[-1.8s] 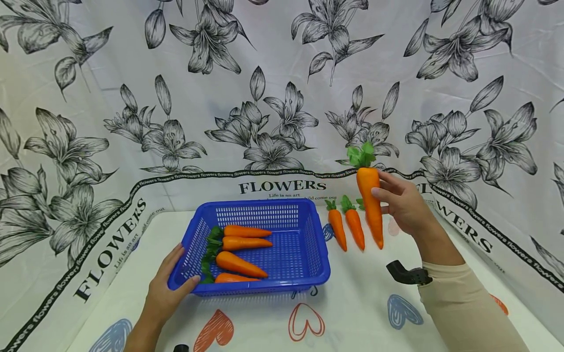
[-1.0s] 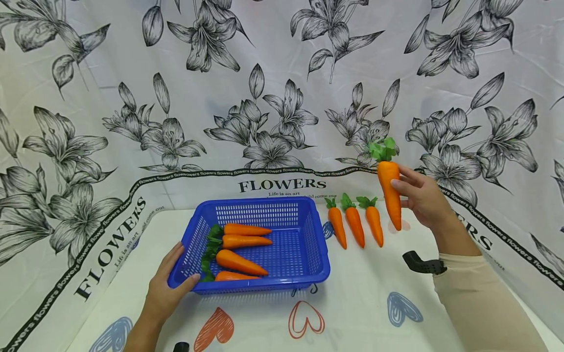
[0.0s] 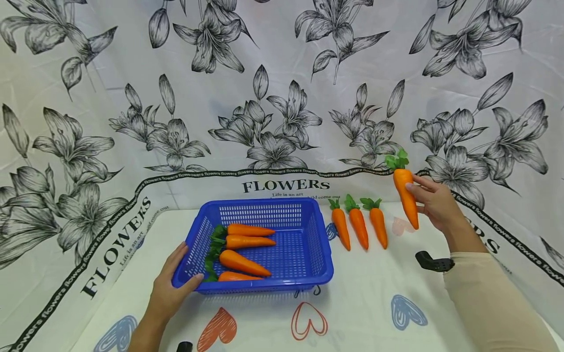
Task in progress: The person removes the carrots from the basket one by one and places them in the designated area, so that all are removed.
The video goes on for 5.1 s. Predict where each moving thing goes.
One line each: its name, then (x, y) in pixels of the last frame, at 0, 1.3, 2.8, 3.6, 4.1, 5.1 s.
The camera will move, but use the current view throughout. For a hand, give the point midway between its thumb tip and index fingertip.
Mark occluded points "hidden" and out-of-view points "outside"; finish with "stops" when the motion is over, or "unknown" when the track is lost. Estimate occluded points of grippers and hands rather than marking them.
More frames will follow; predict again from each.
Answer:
orange toy carrot with green leaves: (406, 194) (405, 210) (399, 225) (398, 224) stops
right hand: (405, 181) (404, 198) (397, 218) (398, 218) (397, 220) (416, 204)

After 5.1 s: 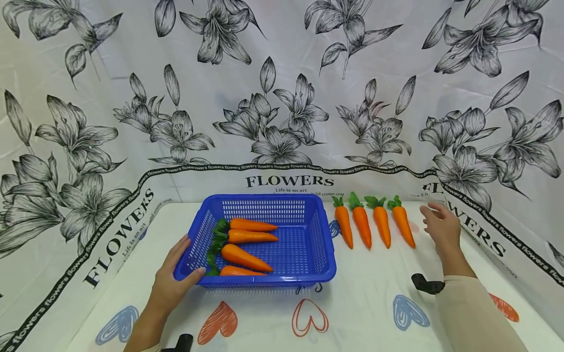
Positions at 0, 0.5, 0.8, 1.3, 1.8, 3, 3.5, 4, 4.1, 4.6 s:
right hand: (422, 205) (421, 194) (421, 191) (409, 191) (395, 189) (332, 164) (298, 159) (270, 161) (266, 163) (250, 173)

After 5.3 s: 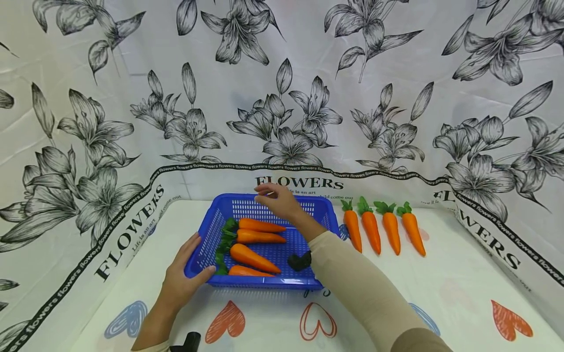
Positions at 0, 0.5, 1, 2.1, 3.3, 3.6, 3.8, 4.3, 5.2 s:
orange toy carrot with green leaves: (259, 226) (259, 226) (259, 226) (259, 232) (256, 210) (256, 200) (259, 194) (278, 189) (318, 193)
right hand: (248, 195) (242, 209) (243, 220) (247, 231) (247, 203) (249, 194) (253, 187) (274, 179) (320, 182)

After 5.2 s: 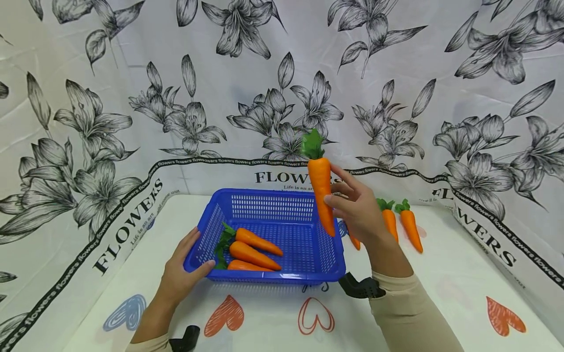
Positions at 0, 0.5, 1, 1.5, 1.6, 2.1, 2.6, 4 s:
orange toy carrot with green leaves: (322, 192) (348, 203) (368, 215) (379, 228) (381, 231) (383, 245) (379, 259) (370, 289)
right hand: (323, 180) (351, 190) (370, 203) (382, 215) (384, 218) (386, 234) (381, 250) (367, 277)

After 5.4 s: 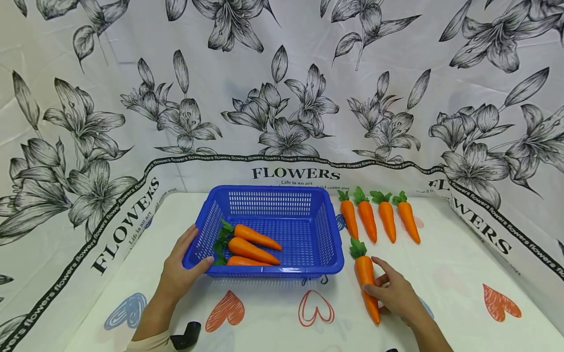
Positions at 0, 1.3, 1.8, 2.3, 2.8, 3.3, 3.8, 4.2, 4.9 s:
orange toy carrot with green leaves: (367, 285) (352, 300) stops
right hand: (363, 276) (391, 249) (400, 236) (387, 211) (339, 169) (299, 156) (274, 162) (263, 168) (244, 193)

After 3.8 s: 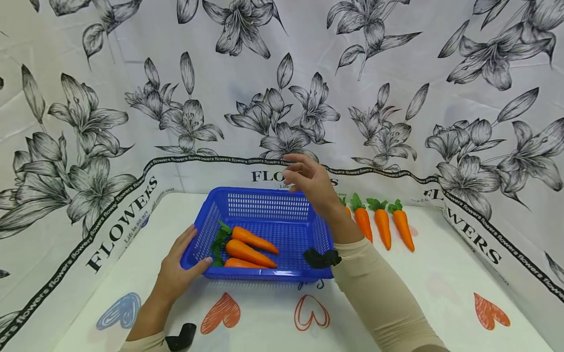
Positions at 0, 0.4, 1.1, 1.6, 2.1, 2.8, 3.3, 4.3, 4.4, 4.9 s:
orange toy carrot with green leaves: (253, 239) (253, 239) (253, 239) (253, 239) (253, 239) (253, 240) (253, 241) (251, 227) (250, 224) (249, 205)
right hand: (279, 165) (267, 170) (246, 194) (238, 223) (240, 231) (241, 239) (244, 241) (244, 225) (243, 223) (245, 203)

